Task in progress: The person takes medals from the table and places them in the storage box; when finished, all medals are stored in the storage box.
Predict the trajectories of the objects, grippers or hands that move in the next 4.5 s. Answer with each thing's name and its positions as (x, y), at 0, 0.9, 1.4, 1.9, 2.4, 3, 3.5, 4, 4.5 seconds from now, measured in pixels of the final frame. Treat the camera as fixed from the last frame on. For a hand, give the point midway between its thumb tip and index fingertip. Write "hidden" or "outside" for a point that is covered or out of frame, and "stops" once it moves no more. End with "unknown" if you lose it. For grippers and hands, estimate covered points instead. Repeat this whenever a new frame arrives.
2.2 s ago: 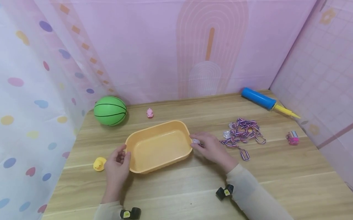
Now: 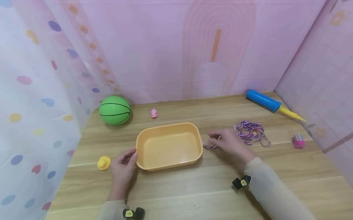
silver medal with striped ribbon: hidden hidden (204, 141) (204, 142) (208, 136) (214, 125) (219, 117) (213, 117) (206, 116)
right hand: (200, 137) (191, 142) (194, 142) (197, 139) (201, 134) (208, 123) (213, 116) (207, 114) (200, 113)

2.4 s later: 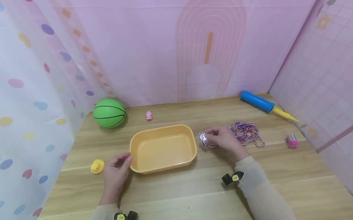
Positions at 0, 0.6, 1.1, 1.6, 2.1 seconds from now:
silver medal with striped ribbon: (202, 137) (208, 126) (212, 118) (206, 118) (198, 117)
right hand: (196, 135) (202, 124) (206, 117) (201, 115) (193, 114)

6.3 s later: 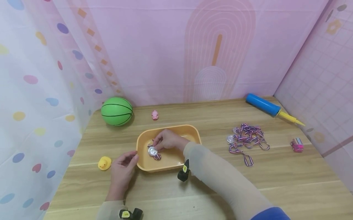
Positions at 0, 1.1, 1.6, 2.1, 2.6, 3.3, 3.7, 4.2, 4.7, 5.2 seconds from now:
right hand: (147, 148) (146, 143) (144, 139) (174, 130) (218, 125) (226, 133) (223, 136) stops

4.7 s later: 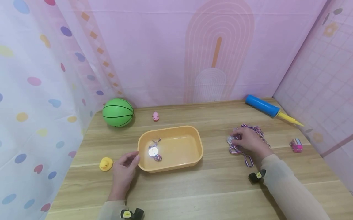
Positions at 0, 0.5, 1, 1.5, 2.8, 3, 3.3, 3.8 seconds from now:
silver medal with striped ribbon: (231, 140) (230, 139) (236, 129) (233, 125) (217, 113) (215, 108) (208, 101) (184, 98)
right hand: (222, 138) (223, 137) (230, 127) (227, 124) (211, 112) (210, 107) (203, 100) (179, 98)

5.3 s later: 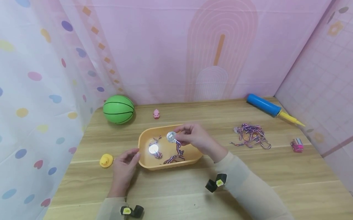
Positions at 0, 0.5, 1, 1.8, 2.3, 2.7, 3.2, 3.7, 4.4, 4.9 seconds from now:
silver medal with striped ribbon: (172, 137) (172, 144) (170, 149) (170, 158) (170, 158) stops
right hand: (166, 135) (166, 142) (165, 147) (165, 154) (164, 155) (164, 155) (163, 153) (162, 148) (188, 138) (226, 135)

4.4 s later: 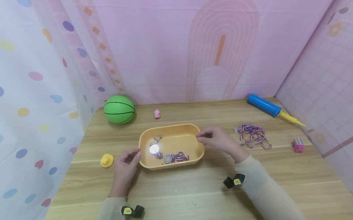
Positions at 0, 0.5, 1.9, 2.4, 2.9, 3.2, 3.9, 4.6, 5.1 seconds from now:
gold medal with striped ribbon: (247, 137) (247, 137) (247, 137) (247, 137) (247, 136) (247, 137) (246, 138) (249, 129) (245, 125)
right hand: (189, 138) (227, 135) (242, 135) (238, 138) (237, 137) (238, 137) (238, 136) (242, 126) (239, 123)

